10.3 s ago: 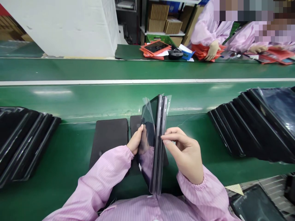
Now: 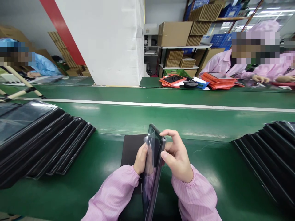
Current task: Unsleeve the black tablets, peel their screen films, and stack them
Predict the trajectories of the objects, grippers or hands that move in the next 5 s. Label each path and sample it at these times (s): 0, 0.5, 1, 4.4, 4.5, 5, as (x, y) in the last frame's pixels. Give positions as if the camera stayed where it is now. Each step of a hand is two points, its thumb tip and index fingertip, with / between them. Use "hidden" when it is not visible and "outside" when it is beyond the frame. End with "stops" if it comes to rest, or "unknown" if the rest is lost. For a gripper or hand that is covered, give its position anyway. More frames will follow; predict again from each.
black tablet with grey back: (153, 172) (131, 167) (141, 149) (138, 150) (136, 151) (147, 160)
clear plastic sleeve: (153, 172) (131, 167) (141, 149) (99, 168) (115, 154) (147, 159)
left hand: (148, 143)/(154, 147) (139, 137)/(147, 138) (121, 149)/(133, 150) (130, 168)/(128, 171) (131, 169)/(131, 167) (136, 172)/(141, 161)
right hand: (159, 152)/(161, 136) (142, 151)/(150, 135) (154, 148)/(153, 146) (115, 192)/(119, 199) (131, 170)/(132, 176) (155, 153)/(153, 143)

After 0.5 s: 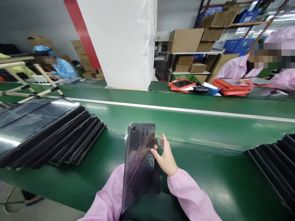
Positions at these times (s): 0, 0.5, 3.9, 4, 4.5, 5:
black tablet with grey back: (139, 165) (149, 149) (145, 150) (144, 151) (154, 160) (135, 164)
clear plastic sleeve: (139, 165) (149, 149) (112, 161) (127, 150) (155, 159) (135, 164)
left hand: (148, 137)/(155, 139) (130, 147)/(140, 149) (138, 166)/(135, 169) (139, 167)/(139, 165) (144, 170)/(147, 161) (129, 151)/(134, 152)
right hand: (150, 151)/(158, 137) (162, 149)/(160, 147) (127, 183)/(129, 191) (141, 166)/(141, 172) (164, 154)/(162, 144) (143, 162)/(143, 150)

